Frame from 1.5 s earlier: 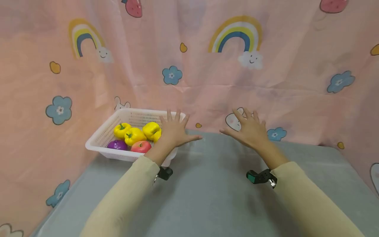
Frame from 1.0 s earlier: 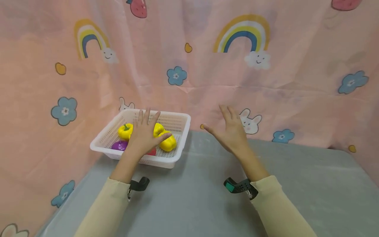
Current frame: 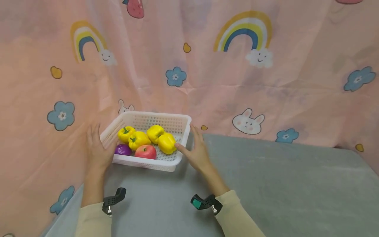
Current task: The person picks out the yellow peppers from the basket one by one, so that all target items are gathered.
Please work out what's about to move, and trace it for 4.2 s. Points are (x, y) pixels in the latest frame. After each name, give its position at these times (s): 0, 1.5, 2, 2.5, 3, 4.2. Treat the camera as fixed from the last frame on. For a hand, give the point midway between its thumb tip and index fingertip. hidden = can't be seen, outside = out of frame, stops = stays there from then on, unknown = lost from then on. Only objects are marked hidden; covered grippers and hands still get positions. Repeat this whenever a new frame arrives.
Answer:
white plastic basket: (145, 140) (150, 135) (164, 138) (193, 138) (216, 144) (224, 144)
yellow bell pepper: (167, 143) (173, 138) (190, 141) (216, 142) (236, 149) (243, 149)
yellow bell pepper: (139, 140) (142, 135) (157, 140) (182, 140) (202, 146) (210, 147)
left hand: (115, 131) (104, 130) (123, 128) (151, 132) (173, 139) (182, 138)
right hand: (189, 133) (197, 137) (219, 137) (248, 137) (271, 145) (278, 146)

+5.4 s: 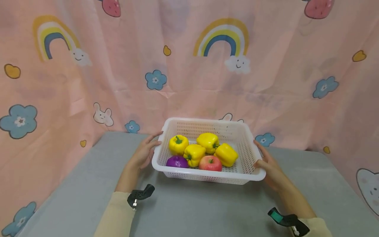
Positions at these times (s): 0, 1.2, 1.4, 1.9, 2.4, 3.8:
right hand: (258, 150) (272, 141) (270, 137) (250, 128) (232, 133) (225, 148)

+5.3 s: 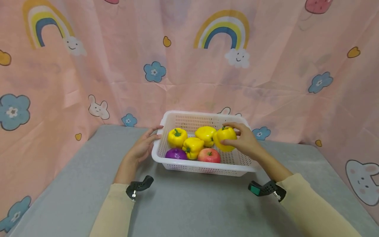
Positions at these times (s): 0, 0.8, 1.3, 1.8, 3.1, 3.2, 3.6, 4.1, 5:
yellow bell pepper: (225, 139) (247, 128) (257, 126) (265, 126) (270, 138) (269, 139) (267, 141) stops
right hand: (227, 133) (252, 123) (260, 121) (269, 122) (275, 134) (274, 134) (272, 137) (273, 138) (283, 123)

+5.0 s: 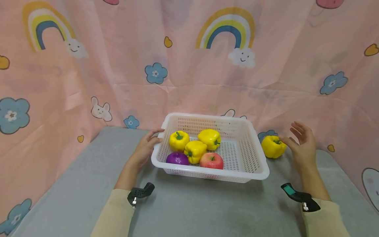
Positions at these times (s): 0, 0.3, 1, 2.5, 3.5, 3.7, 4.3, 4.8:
right hand: (291, 127) (285, 124) (268, 124) (214, 139) (194, 139) (193, 139) (193, 144) (195, 141)

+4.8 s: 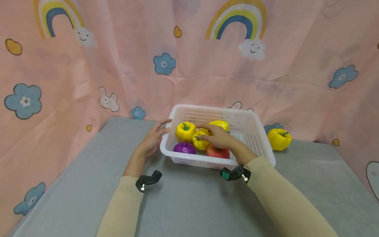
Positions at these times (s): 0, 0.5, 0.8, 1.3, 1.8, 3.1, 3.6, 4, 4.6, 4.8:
yellow bell pepper: (202, 140) (203, 138) (204, 138) (205, 138) (205, 135) (260, 120) (284, 115) (295, 119) (304, 120) (310, 121)
right hand: (202, 133) (205, 130) (205, 129) (204, 133) (205, 129) (264, 113) (292, 108) (304, 112) (313, 114) (318, 115)

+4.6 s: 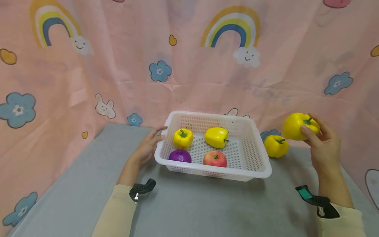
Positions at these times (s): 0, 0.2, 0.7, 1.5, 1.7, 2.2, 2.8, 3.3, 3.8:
yellow bell pepper: (300, 126) (305, 127) (307, 134) (302, 142) (301, 144) (299, 148) stops
right hand: (308, 120) (313, 121) (320, 126) (312, 134) (310, 136) (307, 139) (307, 139) (311, 138) (325, 127)

